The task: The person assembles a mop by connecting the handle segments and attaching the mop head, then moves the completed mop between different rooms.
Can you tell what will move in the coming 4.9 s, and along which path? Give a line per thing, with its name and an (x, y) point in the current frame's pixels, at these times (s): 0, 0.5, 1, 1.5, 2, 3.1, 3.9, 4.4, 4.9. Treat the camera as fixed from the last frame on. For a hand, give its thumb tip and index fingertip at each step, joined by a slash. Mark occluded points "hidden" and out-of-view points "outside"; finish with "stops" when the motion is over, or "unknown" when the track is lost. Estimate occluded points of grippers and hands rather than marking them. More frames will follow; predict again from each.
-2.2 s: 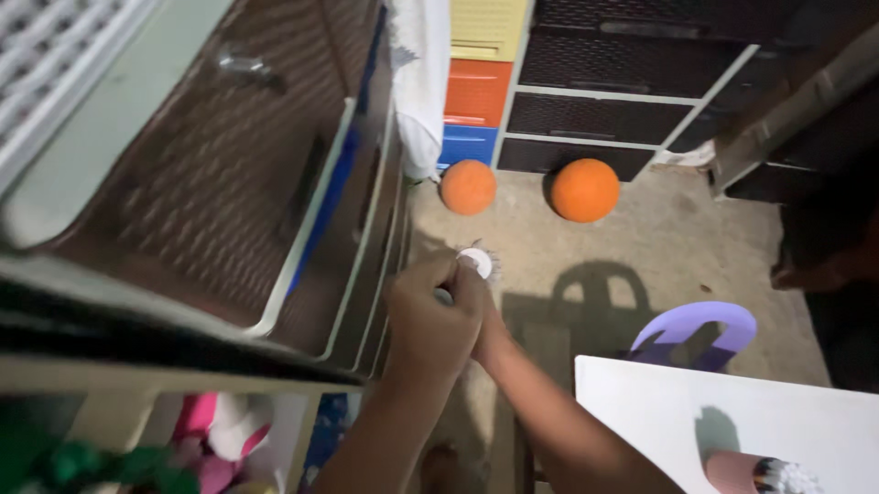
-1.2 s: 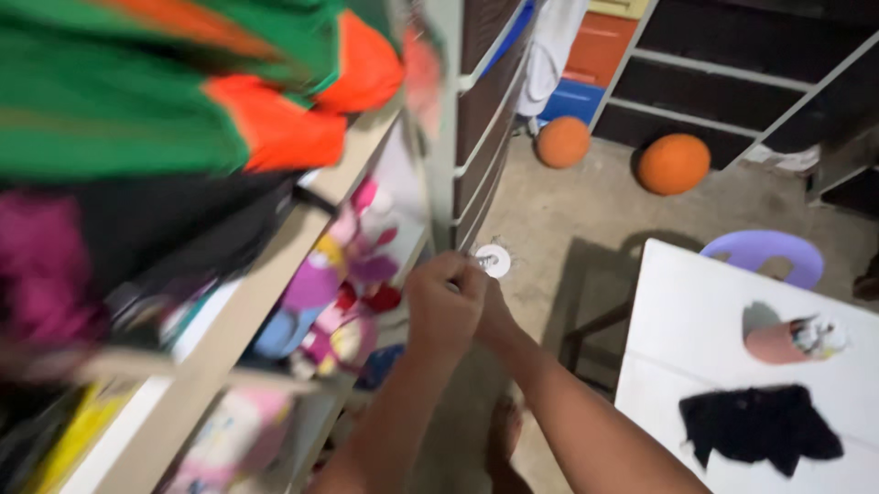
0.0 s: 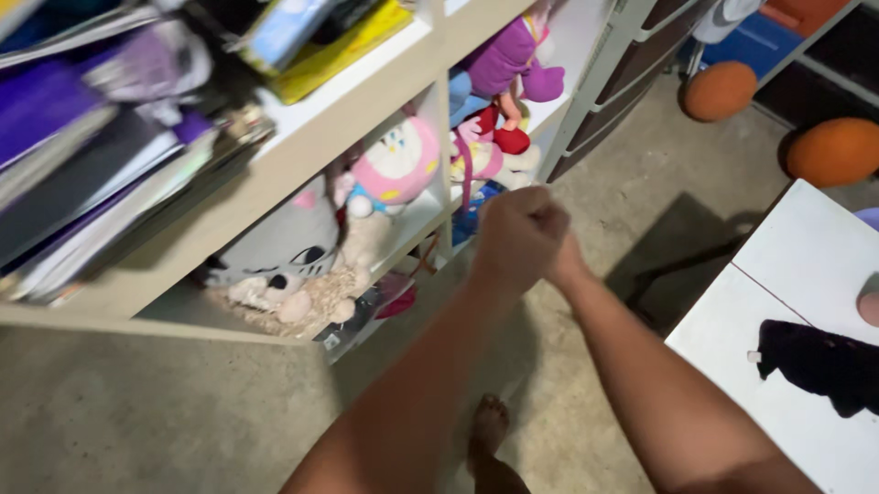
white-handled spin mop: hidden (331, 434) (286, 413) (315, 413) outside (324, 493) (113, 475) outside (219, 450)
left hand: (557, 210)/(545, 217) (214, 462)/(192, 489) (245, 474)/outside outside outside (285, 481)/outside (13, 449)/outside outside (113, 453)/(78, 475)
right hand: (515, 237)/(513, 226) (289, 398)/(290, 377) (319, 377)/(321, 366) (317, 411)/(327, 395) outside (333, 467)/(353, 447) (160, 452)/(176, 447) outside (265, 410)/(277, 414)

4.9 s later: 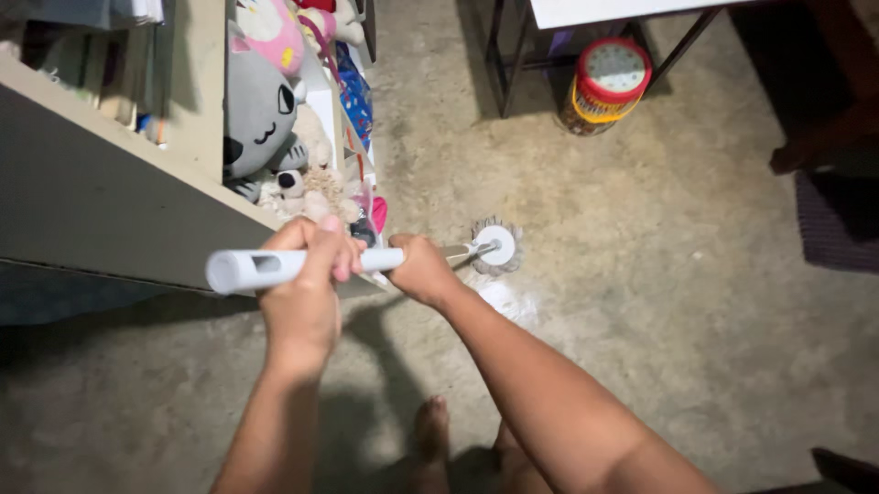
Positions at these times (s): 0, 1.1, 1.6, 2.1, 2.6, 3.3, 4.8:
white-handled spin mop: (387, 258) (701, 320) (609, 206) (784, 376) (604, 301) (482, 336) (287, 410)
left hand: (332, 220)/(328, 261) (726, 290)/(709, 309) (647, 138)/(627, 172) (831, 341)/(808, 353) (634, 250)/(604, 275) (479, 292)/(455, 306) (225, 390)/(203, 414)
right hand: (383, 264)/(393, 263) (658, 317)/(670, 321) (562, 220)/(570, 218) (737, 363)/(736, 370) (563, 289)/(571, 300) (469, 332)/(472, 327) (306, 389)/(317, 382)

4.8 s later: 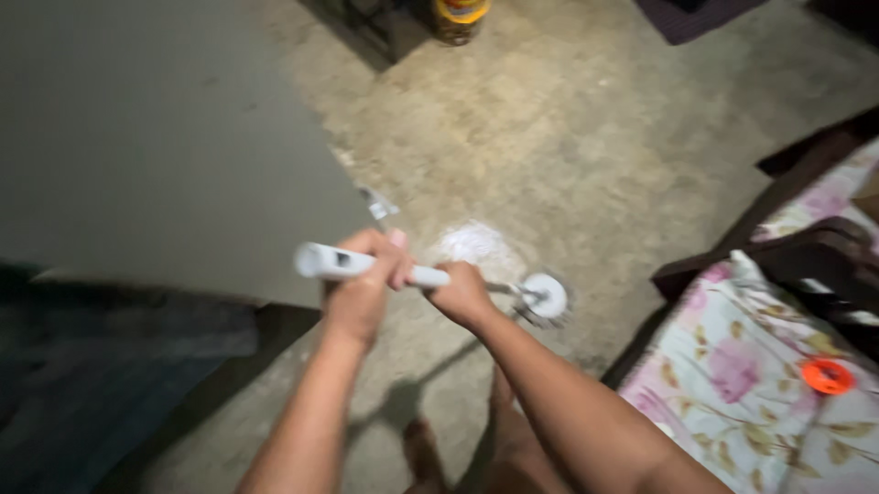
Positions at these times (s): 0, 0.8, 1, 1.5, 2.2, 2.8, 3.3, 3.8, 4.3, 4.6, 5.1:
white-handled spin mop: (433, 277) (504, 286) (587, 305) (433, 339) (197, 463) (495, 425) outside outside outside outside outside
left hand: (398, 240)/(392, 270) (487, 264)/(481, 288) (581, 291)/(572, 313) (388, 324)/(394, 351) outside (467, 440)/(459, 463) outside outside outside outside outside
right hand: (422, 285)/(425, 280) (486, 293)/(494, 292) (557, 311)/(569, 307) (425, 339)/(435, 336) (230, 436)/(242, 422) (481, 413)/(492, 405) (259, 463)/(278, 454) outside outside/(353, 488) outside outside

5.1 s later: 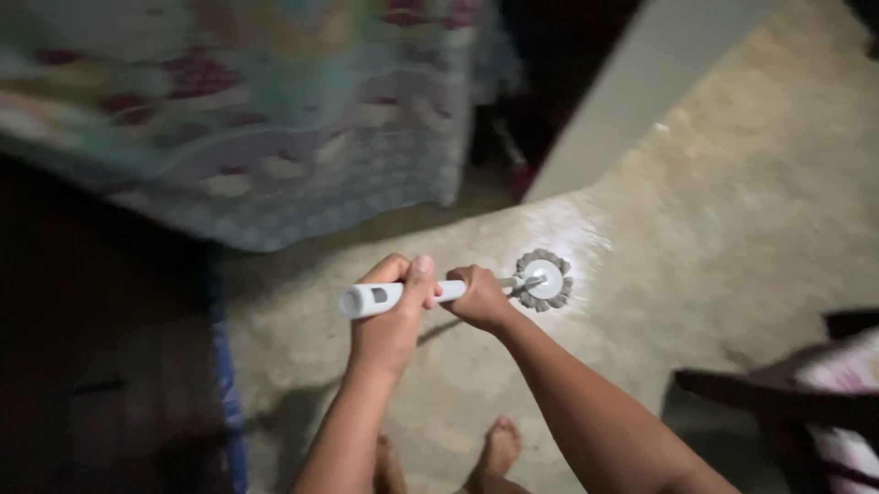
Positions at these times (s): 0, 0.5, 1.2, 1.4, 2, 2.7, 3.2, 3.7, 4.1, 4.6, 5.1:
white-handled spin mop: (455, 290) (123, 344) (469, 374) (545, 402) outside outside outside outside outside outside outside
left hand: (425, 262)/(423, 296) outside/(7, 392) (439, 356)/(437, 381) (532, 407)/(528, 431) outside outside outside outside outside outside outside
right hand: (440, 297)/(451, 294) (149, 349)/(164, 336) (458, 372)/(463, 368) (518, 390)/(532, 387) outside/(262, 486) outside (492, 484)/(501, 468) outside outside outside outside

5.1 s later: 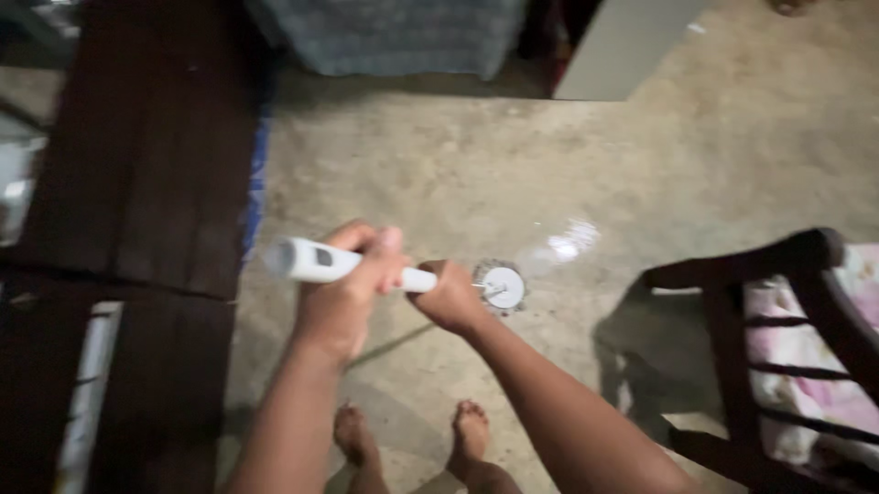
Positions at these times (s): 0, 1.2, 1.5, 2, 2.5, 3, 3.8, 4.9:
white-handled spin mop: (416, 280) (127, 484) outside (222, 479) (600, 395) (494, 461) outside outside
left hand: (393, 235)/(385, 266) outside outside outside (600, 392)/(595, 413) outside outside outside
right hand: (405, 289)/(411, 282) (168, 461)/(175, 443) outside (255, 456)/(258, 436) (569, 384)/(575, 378) (470, 437)/(482, 429) outside outside

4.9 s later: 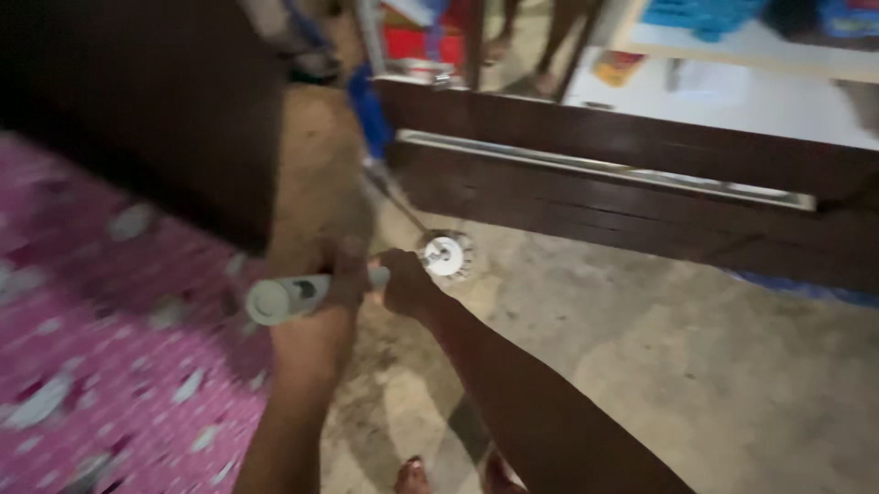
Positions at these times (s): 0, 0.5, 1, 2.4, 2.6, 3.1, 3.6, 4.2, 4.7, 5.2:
white-handled spin mop: (376, 279) (312, 342) (280, 303) (294, 150) (284, 132) (268, 95) (296, 101) (295, 249) (322, 264) (434, 315)
left hand: (351, 258)/(349, 272) (241, 324)/(254, 354) (203, 312)/(209, 328) (311, 185)/(313, 194) (296, 165)/(284, 177) (280, 135)/(281, 135) (305, 123)/(296, 127) (300, 310)/(298, 303) (355, 299)/(343, 300) (430, 361)/(435, 368)
right hand: (362, 300)/(365, 284) (329, 347)/(324, 341) (328, 289)/(316, 304) (319, 179)/(320, 189) (299, 163)/(294, 168) (303, 115)/(301, 122) (335, 138)/(332, 136) (303, 319)/(290, 308) (338, 274)/(329, 262) (464, 326)/(465, 327)

